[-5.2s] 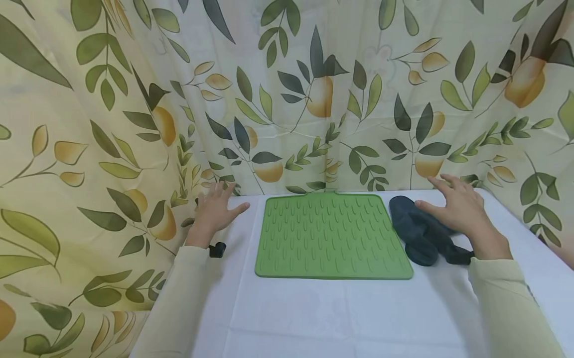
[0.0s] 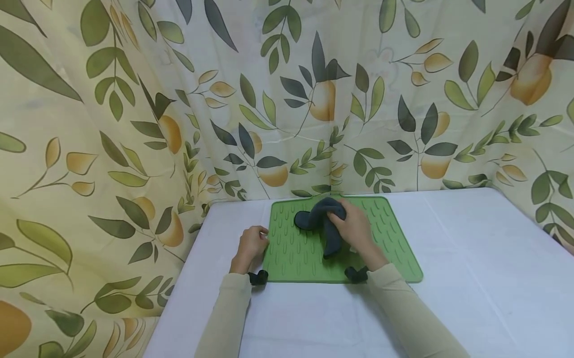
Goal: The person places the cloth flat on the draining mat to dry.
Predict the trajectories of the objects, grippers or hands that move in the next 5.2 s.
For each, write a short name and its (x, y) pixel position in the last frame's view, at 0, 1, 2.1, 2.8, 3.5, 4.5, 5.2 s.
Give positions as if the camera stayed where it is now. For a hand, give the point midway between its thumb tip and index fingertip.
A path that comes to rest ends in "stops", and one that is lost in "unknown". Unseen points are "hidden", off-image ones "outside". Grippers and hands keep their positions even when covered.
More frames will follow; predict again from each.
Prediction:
dark gray cloth: (326, 220) (331, 234) (332, 235) (331, 234) (326, 241) (323, 247) (324, 248)
left hand: (277, 236) (305, 242) (336, 263) (298, 251) (305, 247) (293, 234) (302, 214)
right hand: (341, 208) (367, 225) (374, 241) (383, 240) (364, 239) (380, 220) (364, 225)

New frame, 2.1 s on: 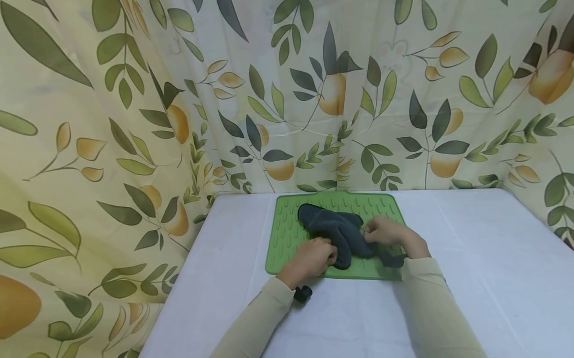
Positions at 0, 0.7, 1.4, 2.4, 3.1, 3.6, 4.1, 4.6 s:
dark gray cloth: (337, 232) (337, 231) (331, 237) (327, 243) (328, 244) (329, 243) (329, 243) (330, 238)
left hand: (340, 260) (303, 246) (309, 242) (298, 229) (307, 210) (312, 211) (314, 212) (306, 207)
right hand: (380, 238) (390, 238) (370, 236) (387, 218) (370, 222) (370, 226) (368, 221) (375, 209)

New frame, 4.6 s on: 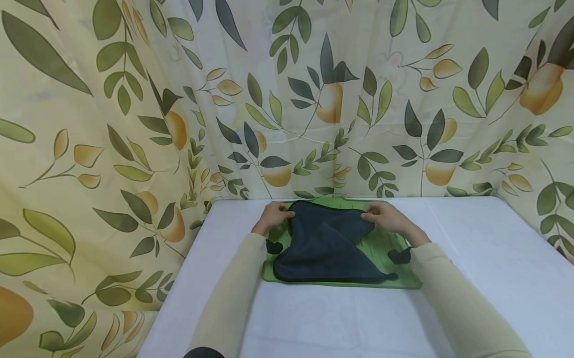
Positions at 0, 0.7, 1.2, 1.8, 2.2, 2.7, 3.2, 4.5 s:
left hand: (303, 213) (294, 211) (292, 206) (294, 204) (297, 212) (295, 208) (296, 216) (293, 252)
right hand: (371, 216) (375, 224) (381, 205) (380, 201) (375, 213) (381, 210) (381, 221) (389, 256)

